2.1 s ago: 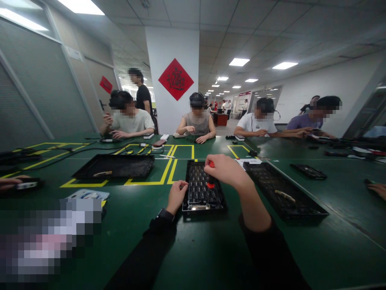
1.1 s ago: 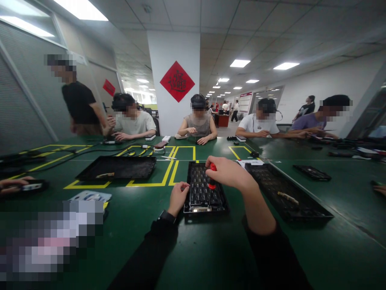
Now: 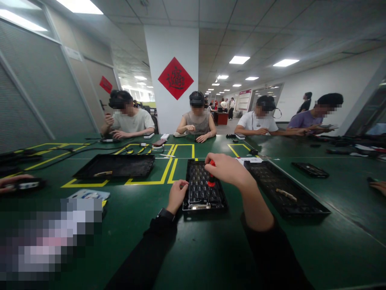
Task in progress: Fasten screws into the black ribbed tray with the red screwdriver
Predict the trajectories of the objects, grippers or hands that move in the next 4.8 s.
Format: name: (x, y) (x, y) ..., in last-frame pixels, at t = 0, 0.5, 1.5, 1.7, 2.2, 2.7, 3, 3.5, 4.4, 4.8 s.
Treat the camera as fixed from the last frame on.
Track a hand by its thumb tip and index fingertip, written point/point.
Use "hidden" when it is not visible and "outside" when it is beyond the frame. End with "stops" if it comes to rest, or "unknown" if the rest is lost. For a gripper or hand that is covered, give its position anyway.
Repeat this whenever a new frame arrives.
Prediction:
right hand: (209, 166)/(209, 166) (208, 163)/(209, 167) (207, 160)/(211, 167) (209, 166)/(209, 167) (205, 174)/(205, 167) (207, 171)/(205, 169) (205, 163)/(206, 165) (206, 164)/(209, 167) (200, 168)/(206, 169) (209, 163)/(210, 168)

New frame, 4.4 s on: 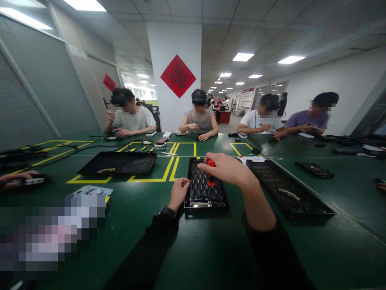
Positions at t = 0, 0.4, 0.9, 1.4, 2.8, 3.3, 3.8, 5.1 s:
red and black screwdriver: (211, 179) (213, 178) (212, 178) (212, 178) (214, 178) (213, 177) (211, 176) (217, 173)
right hand: (201, 165)/(207, 166) (210, 160)/(211, 166) (209, 166)/(209, 166) (210, 161)/(211, 165) (210, 161)/(211, 164) (206, 159)/(211, 164) (207, 165)/(209, 163) (222, 159)/(222, 155)

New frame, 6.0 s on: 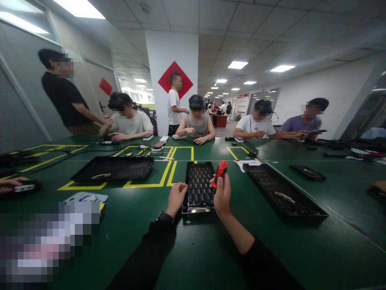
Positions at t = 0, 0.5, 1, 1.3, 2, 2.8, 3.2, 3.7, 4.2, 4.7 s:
red and black screwdriver: (218, 177) (221, 177) (214, 170) (213, 173) stops
left hand: (186, 188)/(187, 188) (186, 188)/(188, 188) (186, 183)/(188, 179) (186, 186)/(189, 180) (185, 187)/(189, 185) stops
right hand: (221, 179)/(217, 172) (216, 180)/(217, 175) (212, 176)/(215, 166) (210, 178)/(216, 172) (211, 179)/(214, 171) stops

